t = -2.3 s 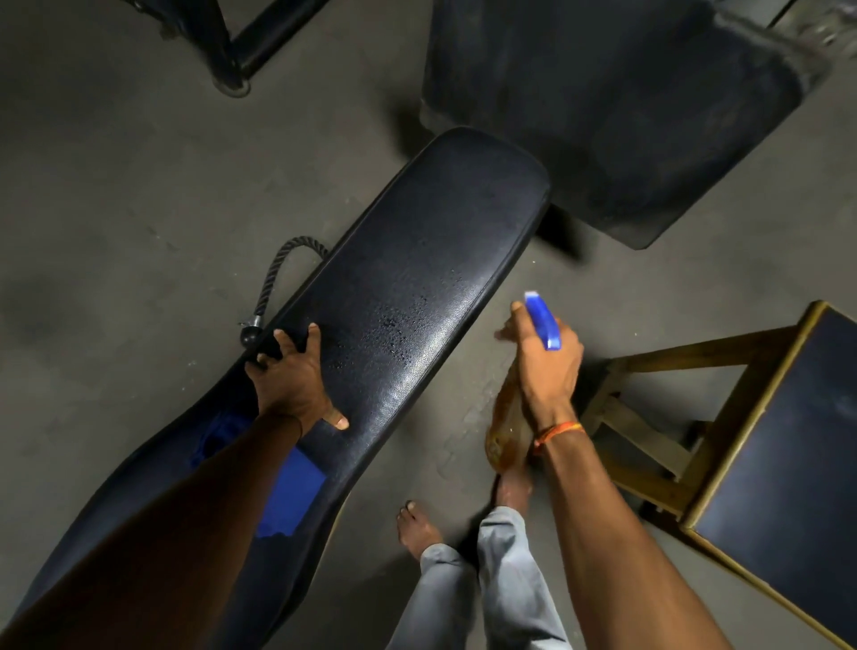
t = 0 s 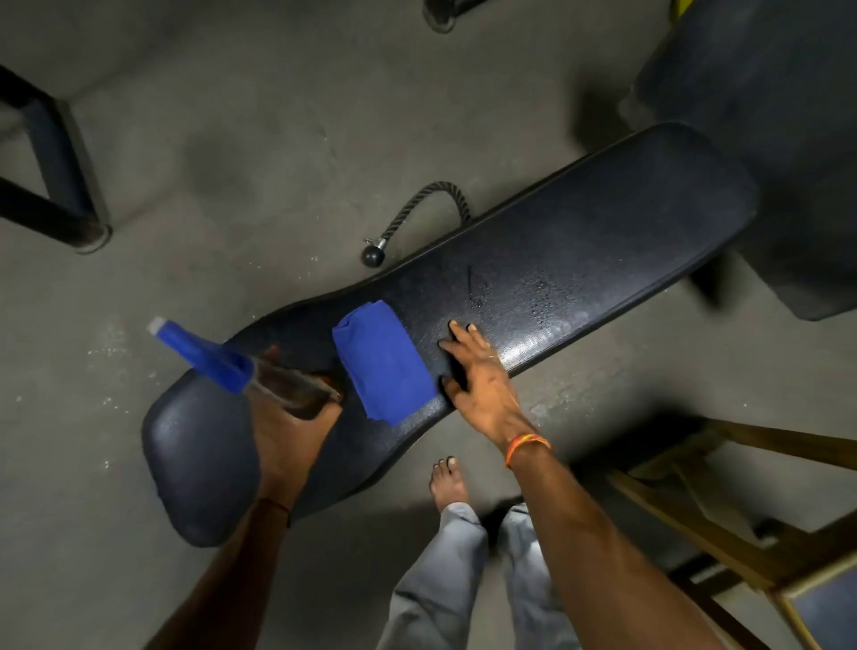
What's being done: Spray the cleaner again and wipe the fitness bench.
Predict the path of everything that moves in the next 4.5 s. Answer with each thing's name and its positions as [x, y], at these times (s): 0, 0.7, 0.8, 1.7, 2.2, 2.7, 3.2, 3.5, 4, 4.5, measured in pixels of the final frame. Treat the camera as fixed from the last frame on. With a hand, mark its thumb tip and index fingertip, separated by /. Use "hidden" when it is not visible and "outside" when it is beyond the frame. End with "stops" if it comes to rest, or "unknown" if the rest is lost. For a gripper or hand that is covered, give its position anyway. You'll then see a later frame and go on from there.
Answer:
spray bottle with blue trigger head: hidden [267, 373] [267, 386] [256, 394] stops
folded blue cloth: [384, 362] [384, 362] [384, 362] [463, 339] [451, 273] [465, 257] [474, 247] [505, 292] [539, 286] [550, 274]
right hand: [448, 381]/[440, 340] [443, 384]/[439, 343] [443, 383]/[439, 344] [486, 367]/[475, 332] [437, 262]/[440, 227] [455, 250]/[464, 216] [461, 233]/[471, 204] [498, 293]/[500, 252] [534, 296]/[537, 254] [545, 278]/[550, 237]

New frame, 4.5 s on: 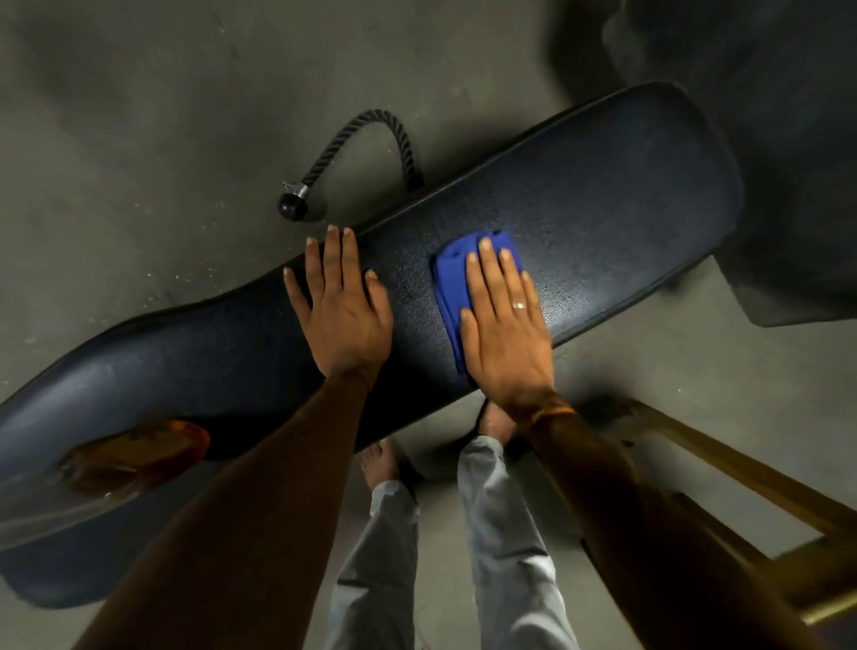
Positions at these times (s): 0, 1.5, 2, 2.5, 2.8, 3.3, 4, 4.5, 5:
folded blue cloth: [477, 298] [574, 248] [589, 234] [614, 224] [634, 124] [661, 111] [714, 190] [697, 175] [595, 212]
left hand: [365, 272]/[339, 230] [489, 213]/[462, 168] [488, 214]/[461, 167] [490, 214]/[460, 171] [557, 189]/[526, 139] [558, 189]/[528, 140] [555, 190]/[527, 141] [560, 189]/[529, 140] [548, 188]/[529, 144]
right hand: [467, 308]/[478, 253] [565, 255]/[583, 202] [581, 243]/[604, 190] [605, 230]/[629, 178] [638, 120]/[662, 72] [665, 104]/[688, 64] [719, 190]/[759, 167] [688, 177]/[730, 143] [612, 210]/[605, 168]

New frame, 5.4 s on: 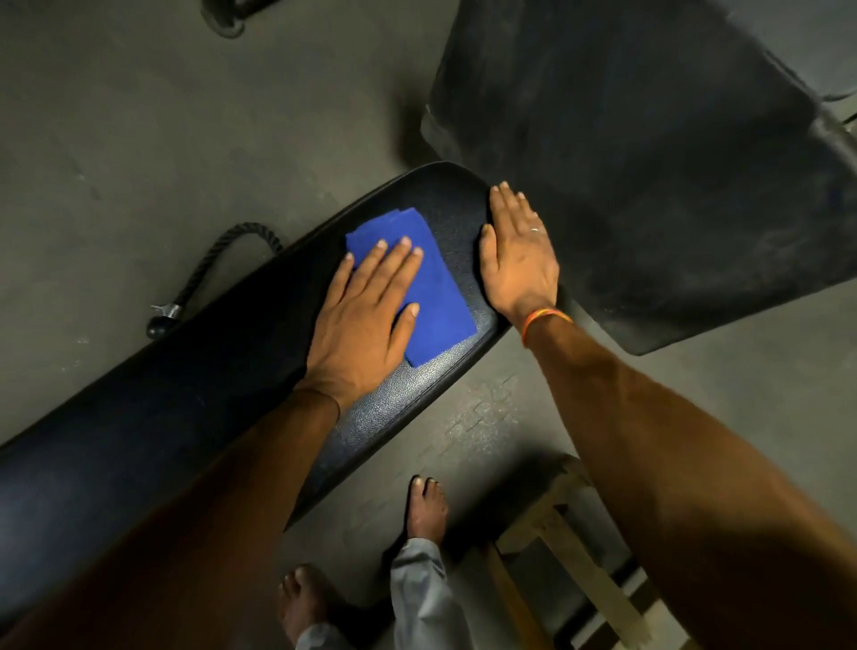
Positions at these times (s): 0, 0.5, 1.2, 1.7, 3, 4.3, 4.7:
folded blue cloth: [412, 285] [405, 219] [387, 305] [352, 297] [274, 324] [201, 377] [166, 462]
left hand: [409, 301]/[406, 247] [437, 216]/[402, 174] [421, 313]/[396, 259] [389, 312]/[358, 258] [306, 327]/[263, 273] [242, 380]/[199, 323] [212, 474]/[167, 414]
right hand: [488, 228]/[498, 192] [489, 227]/[497, 189] [478, 231]/[490, 187] [432, 238]/[439, 193] [397, 276]/[417, 232] [333, 318]/[343, 267] [311, 332]/[336, 280]

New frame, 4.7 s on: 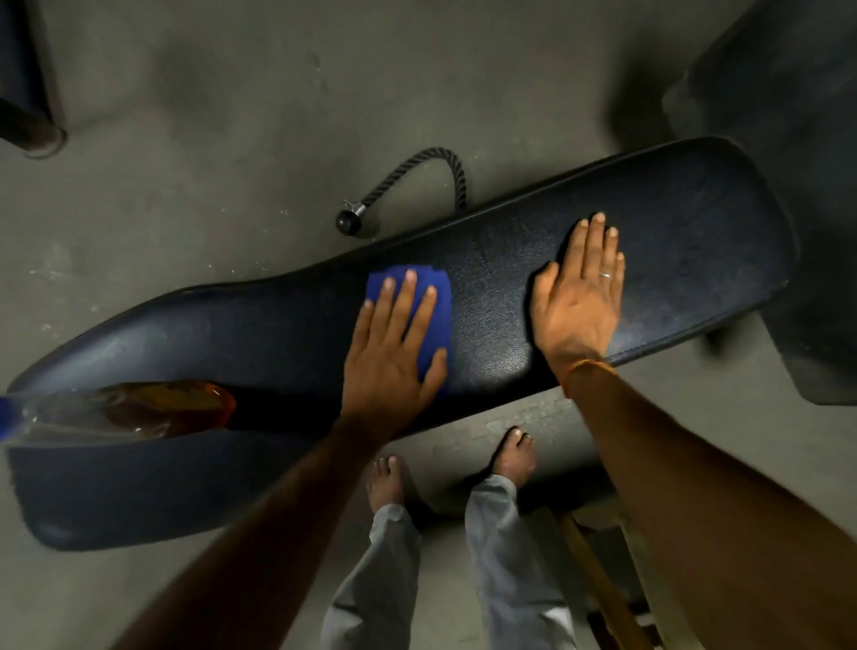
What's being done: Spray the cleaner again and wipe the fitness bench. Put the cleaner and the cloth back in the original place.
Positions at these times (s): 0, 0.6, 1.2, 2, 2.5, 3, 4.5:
spray bottle with blue trigger head: [74, 415] [74, 415] [74, 415] [74, 415] [74, 415] [89, 396] outside
folded blue cloth: [410, 328] [345, 292] [303, 369] [293, 393] [288, 403] [290, 445] outside
left hand: [438, 351]/[422, 292] [373, 295]/[338, 247] [337, 375]/[297, 330] [327, 396]/[288, 351] [246, 504]/[225, 464] [189, 414]/[99, 386] outside
right hand: [554, 265]/[589, 226] [496, 286]/[527, 246] [494, 291]/[527, 254] [408, 325]/[436, 281] [320, 419]/[350, 392] [310, 465]/[317, 449] outside

